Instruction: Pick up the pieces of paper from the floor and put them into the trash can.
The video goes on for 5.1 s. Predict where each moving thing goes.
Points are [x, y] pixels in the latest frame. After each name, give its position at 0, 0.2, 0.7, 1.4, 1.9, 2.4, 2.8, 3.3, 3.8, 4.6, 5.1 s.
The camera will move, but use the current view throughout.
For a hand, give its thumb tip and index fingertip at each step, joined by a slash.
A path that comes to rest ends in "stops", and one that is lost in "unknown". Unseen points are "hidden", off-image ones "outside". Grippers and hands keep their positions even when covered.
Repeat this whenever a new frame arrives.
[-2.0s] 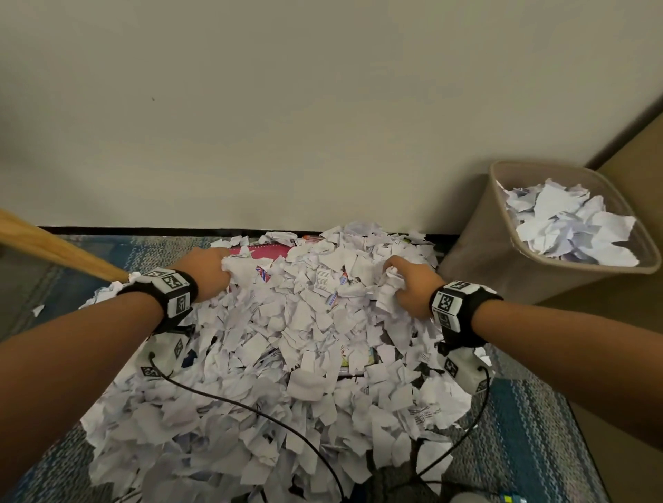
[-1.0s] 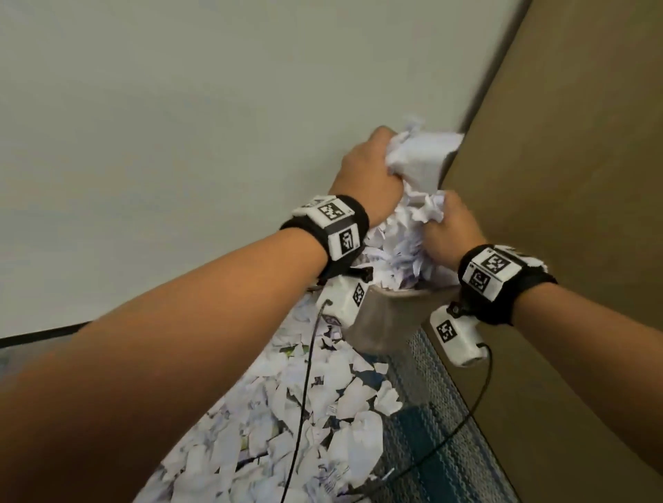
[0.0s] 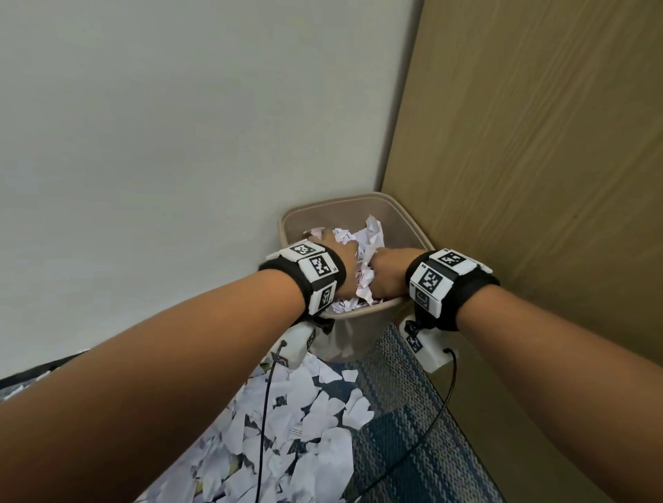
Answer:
bunch of torn white paper: [363, 254] [368, 249] [366, 235] [340, 244] hidden hidden hidden hidden hidden hidden hidden
bunch of torn white paper: hidden hidden hidden hidden hidden [111, 411] [108, 451] [44, 422] outside outside outside
left hand: [353, 288]/[350, 250] [356, 288]/[355, 236] [354, 260]/[339, 203] [336, 257]/[342, 220] [101, 310]/[114, 305] [89, 459]/[74, 398] [108, 492]/[104, 434] outside outside [7, 502]/outside outside
right hand: [366, 280]/[367, 270] [365, 276]/[366, 267] [387, 264]/[381, 221] [327, 269]/[343, 217] [106, 330]/[140, 276] [129, 436]/[138, 354] outside/[102, 418] [105, 396]/[103, 389] outside/[119, 482] outside/[114, 500] outside/[120, 502]

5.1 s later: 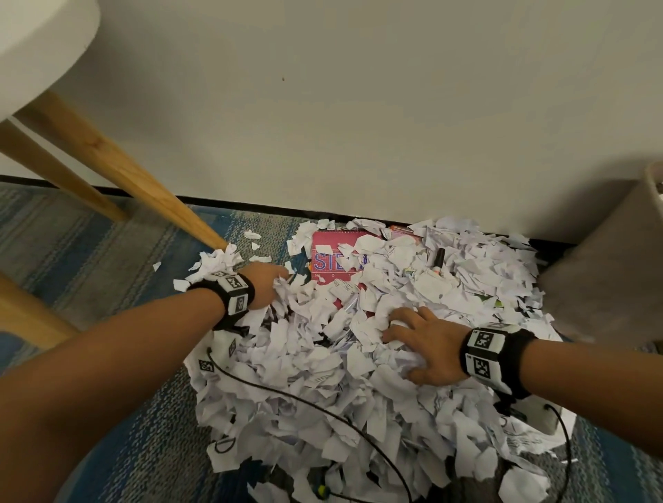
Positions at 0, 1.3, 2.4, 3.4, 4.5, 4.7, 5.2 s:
bunch of torn white paper: [331, 322] [318, 360] [346, 311] [387, 315] [374, 300] [377, 297] [437, 248]
left hand: [268, 288]/[279, 289] [262, 350]/[260, 335] [288, 280]/[289, 272] [323, 308]/[314, 291] [321, 284]/[318, 266] [323, 281]/[320, 269] [368, 243]/[361, 242]
right hand: [403, 376]/[383, 336] [387, 434]/[357, 351] [417, 323]/[406, 314] [449, 346]/[440, 334] [427, 338]/[414, 301] [440, 337]/[422, 307] [500, 272]/[493, 272]

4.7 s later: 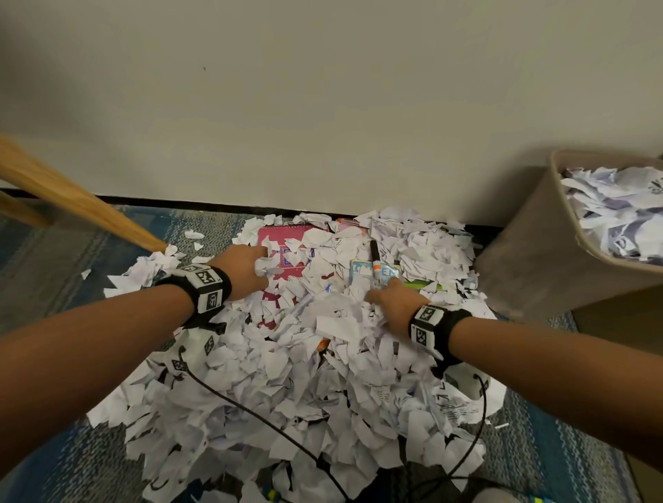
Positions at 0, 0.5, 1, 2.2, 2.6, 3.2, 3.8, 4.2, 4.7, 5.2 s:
bunch of torn white paper: [321, 290] [363, 238] [635, 126] [618, 205] [643, 200] [614, 204] [636, 198] [639, 197] [639, 197] hidden
left hand: [267, 278]/[264, 266] [307, 238]/[299, 237] [642, 95]/[634, 81] [612, 239]/[616, 201] [653, 238]/[640, 189] [619, 205]/[635, 176] [654, 187]/[644, 164] [494, 159]/[489, 159] [305, 264]/[304, 249] [281, 290]/[276, 280]
right hand: [385, 325]/[368, 297] [431, 259]/[424, 259] outside [595, 252]/[588, 213] [661, 230]/[654, 200] [615, 231]/[654, 182] [648, 215]/outside [518, 190]/[520, 157] [372, 307]/[372, 271] [363, 335]/[352, 315]

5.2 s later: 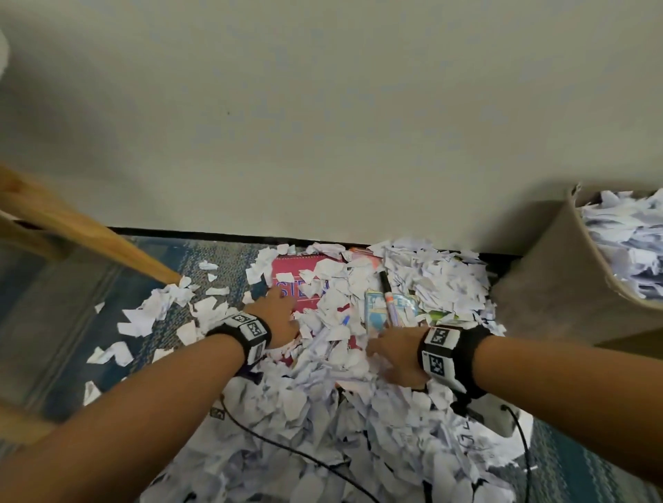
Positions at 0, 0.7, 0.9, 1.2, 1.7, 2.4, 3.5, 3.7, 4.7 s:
bunch of torn white paper: hidden hidden hidden hidden hidden [295, 305] [197, 319] [191, 307] [193, 318]
left hand: [297, 322]/[290, 311] [316, 341]/[300, 301] [291, 399]/[303, 325] [277, 335]/[289, 331] [289, 430]/[322, 362] [257, 290]/[250, 286] [160, 309]/[166, 313] [141, 295]/[143, 303] [174, 325]/[177, 313]
right hand: [383, 371]/[370, 348] [343, 411]/[338, 369] [363, 379]/[346, 357] [365, 368]/[352, 349] [417, 488]/[360, 416] [343, 318]/[329, 311] [236, 339]/[222, 323] [229, 301]/[219, 289] [223, 324]/[211, 310]

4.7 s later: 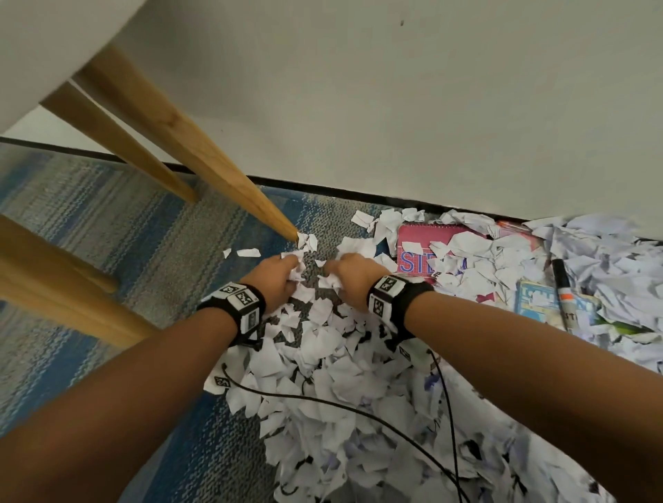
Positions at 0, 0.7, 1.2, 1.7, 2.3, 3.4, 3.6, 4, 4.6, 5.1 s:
bunch of torn white paper: [311, 278] [307, 334] [321, 271] [486, 187] hidden outside outside outside outside outside
left hand: [292, 281]/[294, 269] [297, 376]/[300, 319] [297, 294]/[303, 289] [420, 224]/[425, 219] outside unknown
right hand: [342, 290]/[329, 272] [322, 361]/[313, 305] [335, 278]/[330, 253] [503, 182]/[500, 156] outside outside outside outside outside outside

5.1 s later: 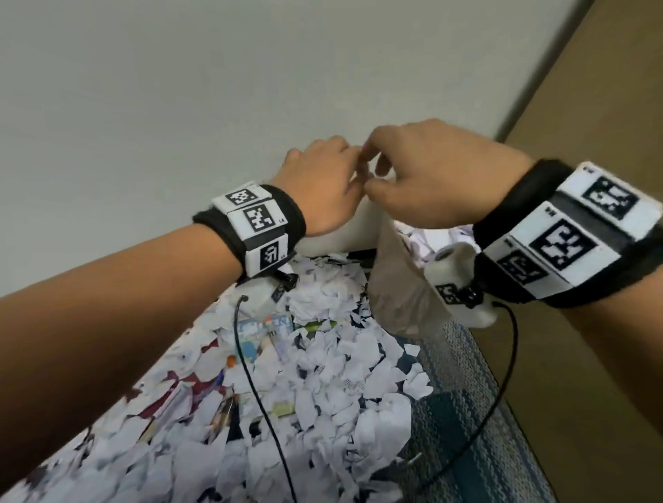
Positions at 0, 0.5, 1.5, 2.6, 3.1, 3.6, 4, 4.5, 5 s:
heap of white paper scraps: hidden hidden [73, 378] [53, 432] [52, 445] [78, 413] [98, 406] [42, 464] [69, 448]
pink steno notebook: [126, 332] [126, 332] [126, 332] [126, 346] [102, 357] stops
left hand: [365, 175]/[365, 171] [139, 350]/[143, 323] [33, 406]/[42, 400] outside outside [22, 402]/[23, 375] [76, 349]/[74, 319] [29, 429]/[46, 417] [12, 447]/outside
right hand: [372, 178]/[369, 168] [256, 346]/[259, 328] [80, 369]/[82, 321] [79, 422]/[82, 384] [76, 387]/[92, 337] [69, 353]/[87, 322] [81, 374]/[107, 325] [56, 440]/[41, 445] [69, 392]/[97, 344]

